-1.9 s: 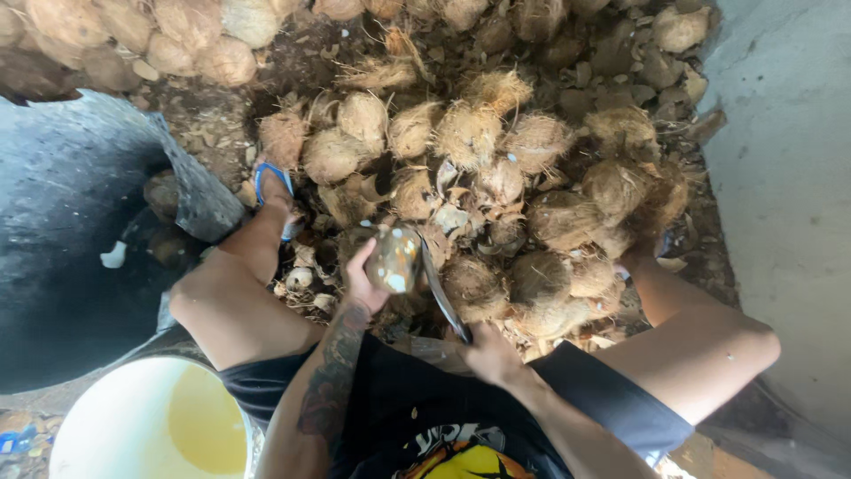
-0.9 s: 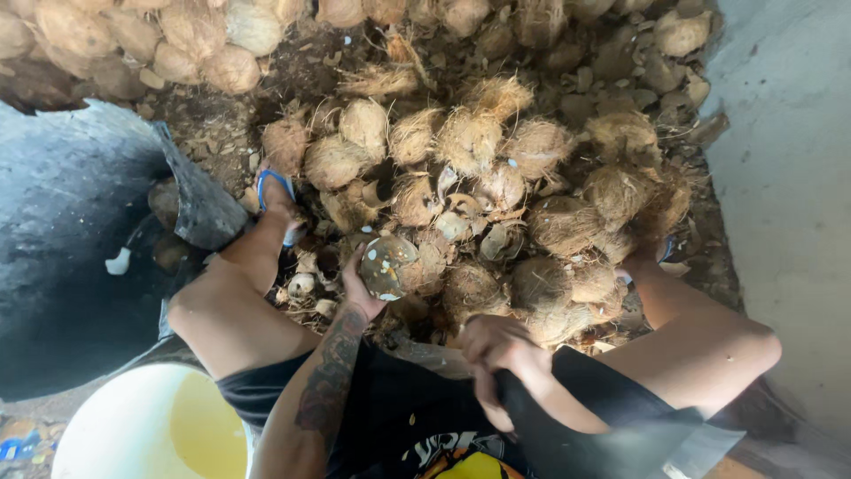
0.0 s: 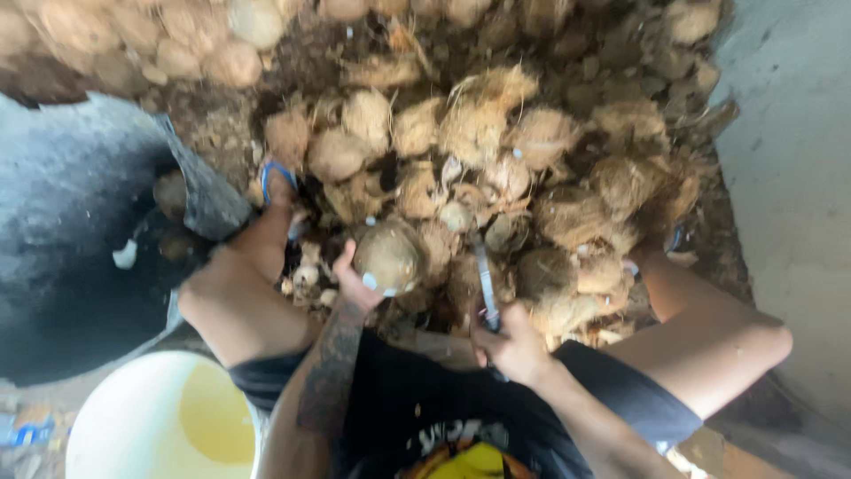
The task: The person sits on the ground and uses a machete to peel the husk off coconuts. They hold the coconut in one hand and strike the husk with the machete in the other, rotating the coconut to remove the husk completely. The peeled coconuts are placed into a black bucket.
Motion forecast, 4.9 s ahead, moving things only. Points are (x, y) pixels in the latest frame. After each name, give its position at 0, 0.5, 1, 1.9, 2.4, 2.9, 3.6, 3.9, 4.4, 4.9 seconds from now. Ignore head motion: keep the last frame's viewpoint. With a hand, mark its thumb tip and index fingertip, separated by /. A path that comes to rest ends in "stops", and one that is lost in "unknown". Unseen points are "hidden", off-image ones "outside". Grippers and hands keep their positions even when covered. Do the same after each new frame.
shelled brown coconut with white patches: (388, 258) (390, 264) (387, 263) (388, 261) (398, 279) (390, 253) (384, 260) (390, 255) (396, 263) (390, 250)
curved machete with black handle: (487, 287) (459, 293) (467, 299) (484, 274) (444, 304) (534, 270) (503, 281) (436, 282) (450, 280) (445, 279)
left hand: (350, 240)/(385, 231) (355, 238)/(383, 234) (353, 243)/(384, 237) (346, 243)/(386, 222) (386, 245)/(403, 242) (355, 238)/(383, 230) (350, 232)/(382, 228) (363, 234)/(382, 235) stops
right hand: (467, 333)/(479, 360) (464, 341)/(468, 350) (472, 332)/(480, 349) (455, 338)/(462, 327) (472, 355)/(470, 358) (473, 363)/(487, 359) (477, 346)/(483, 347) (440, 342)/(446, 332) (455, 332)/(458, 324) (457, 332)/(460, 323)

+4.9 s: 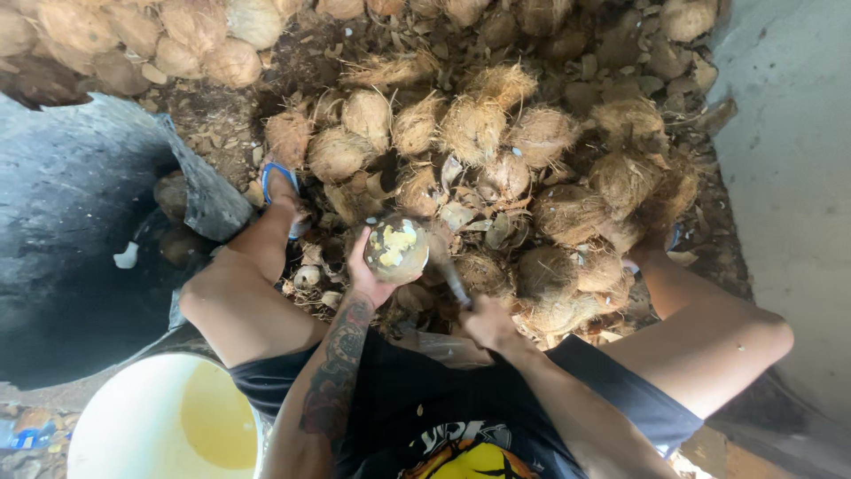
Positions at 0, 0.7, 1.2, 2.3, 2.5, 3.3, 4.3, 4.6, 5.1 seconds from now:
shelled brown coconut with white patches: (396, 249) (393, 250) (408, 270) (393, 261) (398, 262) (396, 257) (398, 266) (397, 264) (381, 253)
curved machete with black handle: (452, 277) (458, 269) (444, 293) (429, 293) (444, 286) (453, 280) (451, 276) (467, 222) (462, 224)
left hand: (367, 232)/(391, 232) (354, 233)/(390, 229) (397, 251)/(400, 246) (367, 236)/(387, 236) (368, 238)/(389, 239) (356, 234)/(399, 225) (365, 239)/(389, 239) (365, 240)/(389, 241) (348, 233)/(371, 230)
right hand: (465, 330)/(467, 321) (461, 327)/(473, 326) (452, 345)/(459, 332) (452, 345)/(450, 326) (456, 339)/(459, 328) (467, 337)/(465, 323) (462, 331)/(466, 317) (464, 267)/(479, 249) (470, 265)/(486, 234)

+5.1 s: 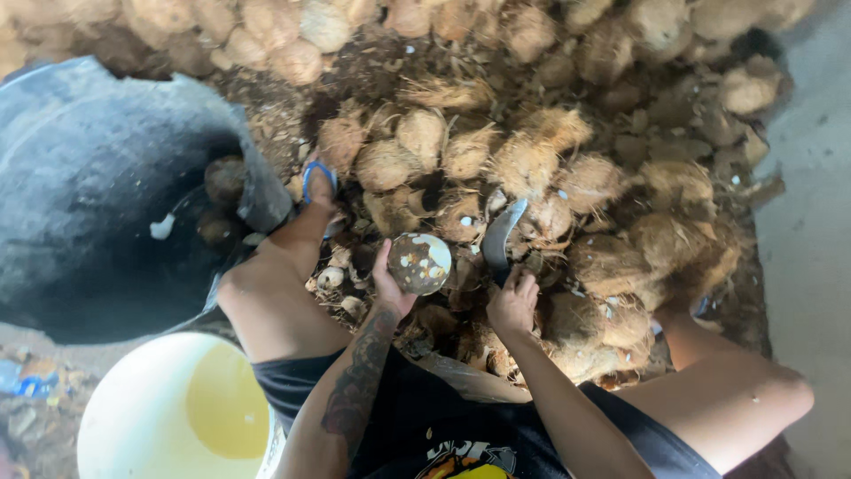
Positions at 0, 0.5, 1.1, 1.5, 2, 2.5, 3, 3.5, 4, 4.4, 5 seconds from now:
shelled brown coconut with white patches: (419, 263) (225, 161) (254, 224) (282, 232) (254, 228) (254, 228) hidden hidden hidden hidden hidden
curved machete with black handle: (496, 249) (502, 218) (502, 218) (502, 218) (502, 218) (502, 218) (495, 264) (507, 271) (523, 210) (614, 236) (511, 315)
fibrous brown coconut: (405, 260) (405, 260) (405, 260) (405, 260) (405, 260) (405, 260) (405, 262) (416, 262) (472, 237) (427, 244) (435, 266)
left hand: (389, 237)/(410, 238) (168, 128)/(238, 113) (176, 210)/(249, 218) (210, 223)/(274, 228) (67, 116)/(142, 140) (420, 217)/(397, 209) (426, 279)/(380, 260) (421, 265)/(388, 238) (391, 194)/(407, 183) (365, 221)/(401, 210) (390, 241)/(406, 237)
right hand: (496, 291)/(518, 264) (282, 163)/(291, 106) (270, 198)/(283, 198) (298, 215)/(310, 215) (252, 86)/(246, 93) (505, 251)/(517, 259) (505, 319)/(521, 298) (476, 281)/(486, 284) (508, 245)/(489, 247) (549, 290)/(556, 282) (501, 364)/(505, 375)

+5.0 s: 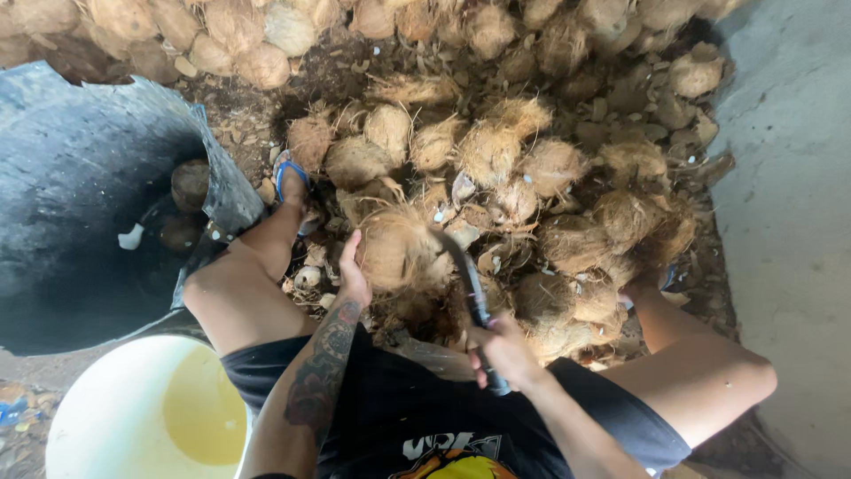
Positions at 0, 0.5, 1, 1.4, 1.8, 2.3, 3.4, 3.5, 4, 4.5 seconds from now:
curved machete with black handle: (475, 293) (466, 316) (470, 254) (493, 302) stops
fibrous brown coconut: (398, 251) (374, 233) (393, 244) (405, 283) (410, 295) (410, 264) (439, 240) (440, 238) (451, 235) (447, 241)
tuft of coconut husk fibre: hidden hidden hidden hidden hidden hidden hidden hidden (497, 243) (525, 198)
left hand: (356, 235)/(373, 232) (322, 230)/(348, 220) (342, 223)/(370, 231) (377, 246)/(397, 256) (396, 234)/(422, 236) (410, 222)/(453, 213) (453, 176)/(461, 189) (443, 186)/(455, 201) (463, 241)/(484, 220) (432, 206)/(448, 218)
right hand: (469, 342)/(473, 352) (477, 354)/(482, 365) (474, 299)/(493, 286) (444, 283)/(451, 253) (407, 265)/(430, 285) (540, 139)/(506, 190) (426, 234)/(422, 215) (417, 222)/(442, 241) (592, 107)/(577, 164) (429, 256)/(412, 223)

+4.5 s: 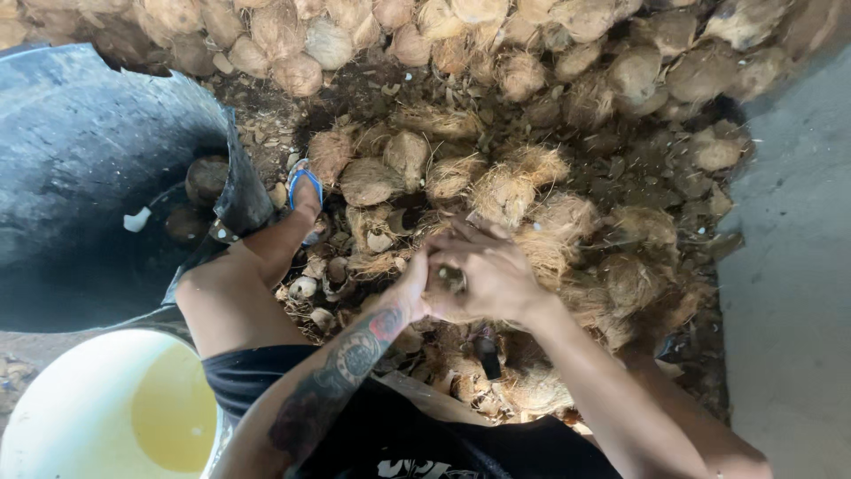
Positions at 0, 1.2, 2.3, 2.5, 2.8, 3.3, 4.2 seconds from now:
curved machete with black handle: (487, 343) (487, 343) (487, 343) (487, 343) (487, 343) (472, 287) (443, 288)
fibrous brown coconut: (455, 279) (458, 274) (403, 281) (395, 261) (382, 267) (390, 285) (381, 296)
tuft of coconut husk fibre: (548, 259) (548, 259) (452, 115) (452, 102) (458, 113) stops
left hand: (445, 239)/(458, 251) (448, 243)/(446, 252) (334, 182)/(341, 180) (360, 242)/(389, 243) (346, 239)/(386, 241) (359, 251)/(394, 251) (349, 266)/(376, 264)
right hand: (436, 298)/(424, 260) (439, 295)/(447, 269) (454, 124)/(495, 129) (457, 112)/(490, 125) (495, 192)/(499, 192) (463, 337)/(480, 310) (423, 320)/(449, 320)

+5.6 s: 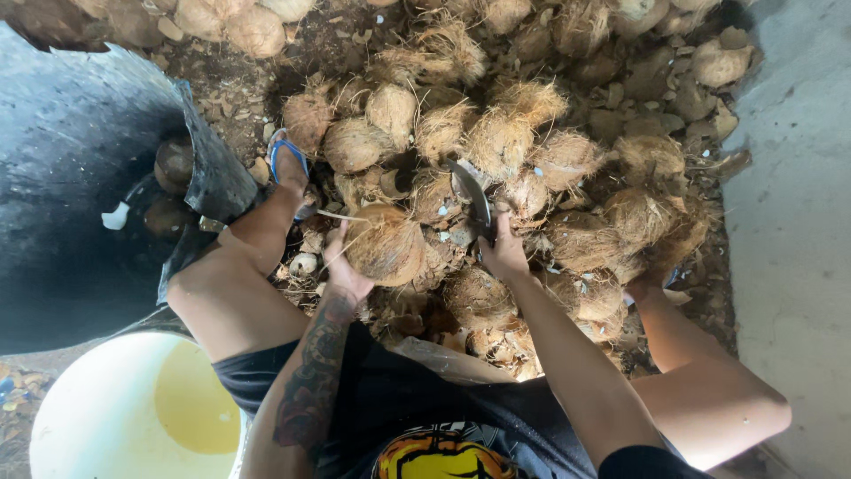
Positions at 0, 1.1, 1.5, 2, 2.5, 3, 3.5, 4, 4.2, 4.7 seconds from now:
curved machete with black handle: (479, 206) (470, 297) (467, 307) (456, 305) (455, 299) (450, 293) (481, 289) (451, 296) (473, 302) (460, 311)
fibrous brown coconut: (384, 245) (398, 252) (396, 258) (392, 254) (389, 251) (398, 255) (395, 250) (395, 251) (396, 266) (393, 261)
left hand: (347, 222)/(372, 218) (364, 229)/(393, 231) (360, 230)/(398, 226) (357, 225)/(388, 224) (352, 226)/(383, 223) (375, 228)/(395, 229) (352, 228)/(396, 222) (365, 232)/(393, 233) (360, 233)/(392, 232) (356, 228)/(379, 226)
right hand: (475, 245)/(486, 222) (467, 351)/(463, 360) (467, 348)/(478, 365) (462, 351)/(463, 362) (460, 348)/(458, 349) (450, 354)/(455, 357) (475, 327)/(477, 310) (464, 354)/(467, 326) (473, 355)/(482, 361) (465, 359)/(466, 372)

